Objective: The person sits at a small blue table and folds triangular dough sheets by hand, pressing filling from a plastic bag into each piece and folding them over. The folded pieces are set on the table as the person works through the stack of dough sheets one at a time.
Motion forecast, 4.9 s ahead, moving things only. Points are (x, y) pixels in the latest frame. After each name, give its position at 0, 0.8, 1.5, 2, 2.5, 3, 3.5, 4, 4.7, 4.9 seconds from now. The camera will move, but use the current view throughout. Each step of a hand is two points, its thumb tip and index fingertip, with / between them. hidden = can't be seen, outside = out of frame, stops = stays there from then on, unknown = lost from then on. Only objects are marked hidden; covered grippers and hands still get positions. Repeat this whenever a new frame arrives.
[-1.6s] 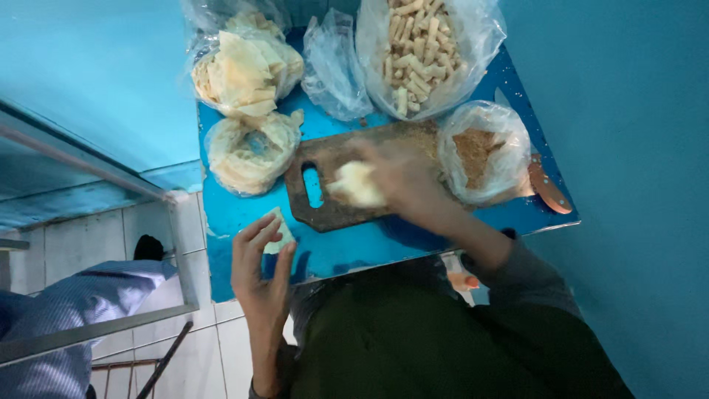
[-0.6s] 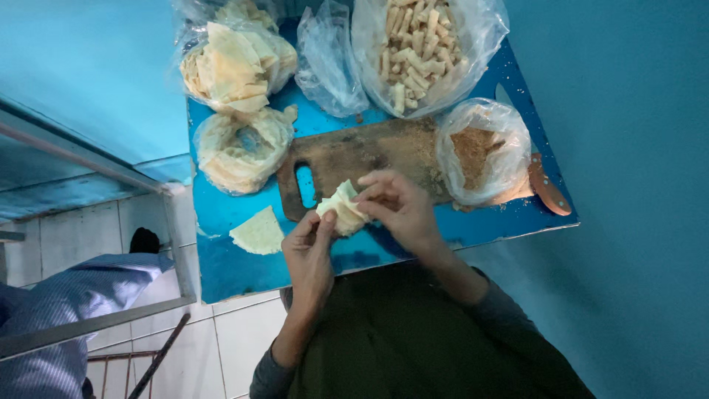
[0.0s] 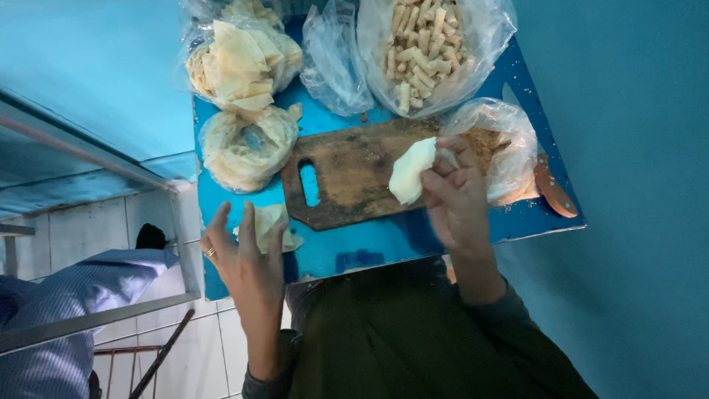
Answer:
triangular dough sheet: (412, 171) (349, 201) (352, 190) (372, 186) (338, 201) (342, 206) (353, 210) (309, 218) (354, 210) (354, 201)
triangular dough sheet: hidden hidden hidden hidden hidden hidden (369, 201) (350, 196) (347, 185) (347, 185)
triangular dough sheet: hidden (332, 204) (290, 221) (290, 219) (282, 216) stops
left hand: (278, 224)/(252, 205) (331, 212)/(339, 217) (298, 231)/(272, 211) (300, 229)/(277, 201) (334, 214)/(337, 203) (343, 221)/(345, 210) (336, 221)/(334, 208) (290, 222)/(286, 208) (342, 220)/(329, 204) (344, 213)/(337, 205)
right hand: (422, 177)/(438, 143) (373, 202)/(375, 178) (368, 202)/(364, 180) (381, 183)/(384, 156) (350, 218)/(355, 204) (354, 218)/(356, 198) (377, 195)/(382, 172) (356, 211)/(350, 177) (364, 210)/(348, 175) (355, 198)/(340, 163)

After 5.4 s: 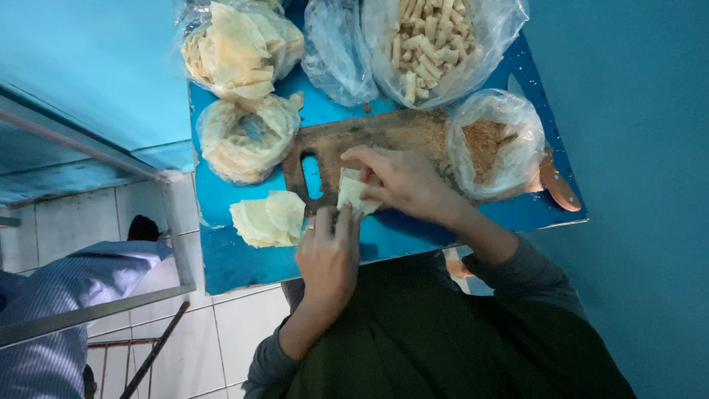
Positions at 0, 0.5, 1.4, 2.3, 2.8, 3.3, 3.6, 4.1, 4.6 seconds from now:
left hand: (357, 221)/(347, 206) (362, 216)/(355, 193) (397, 231)/(362, 191) (397, 231)/(363, 191) (395, 231)/(366, 197) (392, 230)/(361, 195) (390, 230)/(359, 195) (389, 229)/(358, 200) (382, 229)/(354, 198)
right hand: (362, 194)/(345, 155) (345, 168)/(333, 138) (288, 125)/(264, 124) (301, 132)/(282, 144) (303, 130)/(283, 141) (356, 142)/(326, 152) (380, 183)/(351, 164) (375, 159)/(351, 139) (318, 142)/(303, 119)

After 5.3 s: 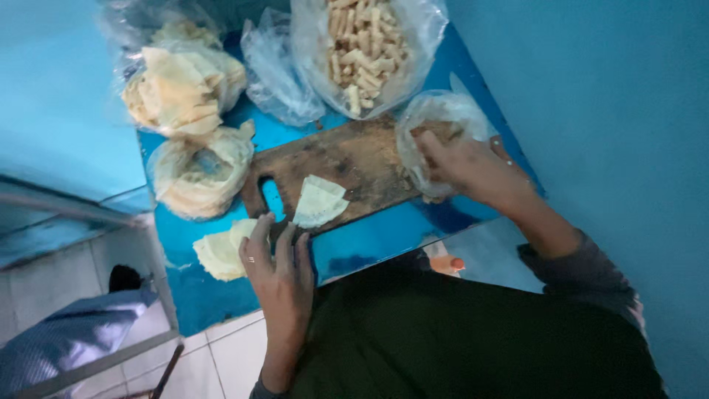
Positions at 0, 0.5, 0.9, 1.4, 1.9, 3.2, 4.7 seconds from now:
triangular dough sheet: (319, 204) (319, 204) (319, 204) (319, 203) (321, 202) (312, 195) (312, 188)
left hand: (303, 239)/(290, 227) (299, 228)/(286, 216) (304, 226)/(297, 218) (312, 223)/(305, 219) (313, 225)/(312, 205) (311, 211)/(303, 207) (310, 202)/(301, 195)
right hand: (432, 173)/(432, 151) (435, 143)/(458, 122) (319, 222)/(312, 205) (357, 203)/(353, 177) (347, 210)/(348, 179) (324, 204)/(317, 179) (321, 204)/(317, 186)

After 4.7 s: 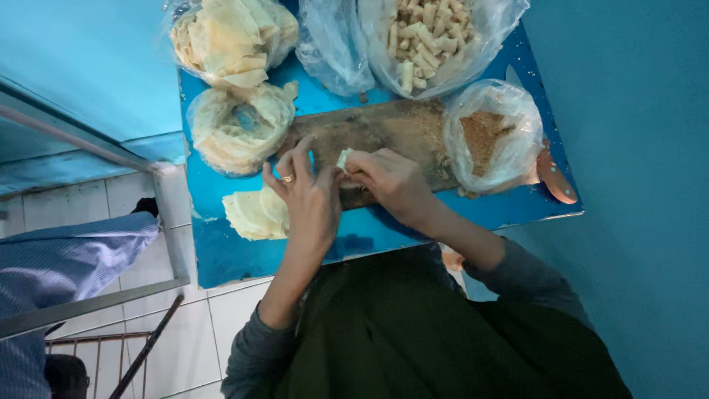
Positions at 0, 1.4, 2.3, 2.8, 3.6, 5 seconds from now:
triangular dough sheet: (346, 162) (339, 142) (408, 100) (451, 74) stops
left hand: (339, 176)/(331, 168) (341, 183)/(321, 181) (329, 182)/(306, 176) (331, 187)/(320, 183) (334, 187)/(328, 183) (343, 192)/(339, 171)
right hand: (351, 180)/(352, 160) (341, 152)/(337, 136) (418, 86)/(438, 29) (475, 171)/(476, 144) (355, 192)/(343, 172) (369, 183)/(363, 163)

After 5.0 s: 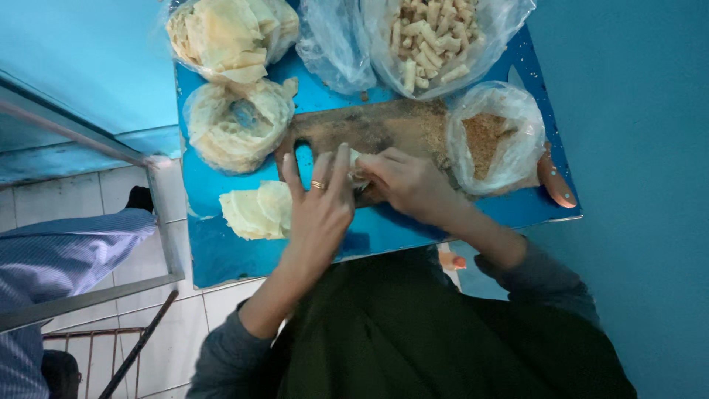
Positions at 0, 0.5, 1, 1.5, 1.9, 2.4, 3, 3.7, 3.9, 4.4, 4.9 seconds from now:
triangular dough sheet: (357, 167) (347, 158) (346, 160) (347, 155) (343, 156) (342, 153) (342, 150) (404, 70) hidden hidden hidden
triangular dough sheet: (276, 203) (276, 203) (276, 203) (276, 203) (276, 203) (276, 203) (276, 203) (285, 202) (289, 193) (346, 202) (335, 192)
left hand: (342, 192)/(338, 170) (341, 170)/(336, 159) (338, 176)/(335, 159) (335, 163)/(332, 153) (343, 168)/(342, 155) (343, 158)/(336, 153) (269, 199)/(246, 170) (281, 198)/(271, 189) (285, 195)/(276, 195) (332, 201)/(311, 183) (325, 196)/(317, 178)
right hand: (368, 183)/(362, 163) (355, 167)/(355, 143) (358, 170)/(362, 158) (356, 168)/(361, 146) (352, 162)/(356, 144) (354, 156)/(356, 138) (339, 127)/(340, 110) (407, 86)/(408, 58) (456, 27)/(458, 5) (352, 192)/(346, 137) (359, 176)/(343, 174)

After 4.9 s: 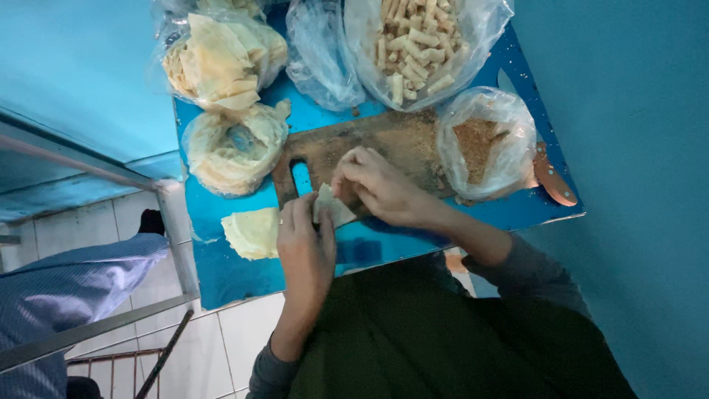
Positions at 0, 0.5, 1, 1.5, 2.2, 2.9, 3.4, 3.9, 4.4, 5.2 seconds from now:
triangular dough sheet: (332, 207) (350, 210) (347, 203) (345, 202) (345, 197) stops
left hand: (324, 211)/(315, 194) (330, 214)/(315, 199) (335, 206)/(325, 201) (340, 206)/(323, 205) (341, 209)/(328, 209) (340, 209)/(328, 210) (318, 215)/(310, 208) (317, 219)/(305, 210) (328, 216)/(316, 204) (336, 213)/(332, 196)
right hand: (357, 189)/(341, 188) (356, 207)/(340, 150) (346, 187)/(344, 177) (345, 172)/(345, 162) (397, 182)/(370, 176) (380, 197)/(358, 169) (474, 158)/(468, 138) (478, 165)/(483, 139) (348, 211)/(345, 194) (370, 200)/(373, 173)

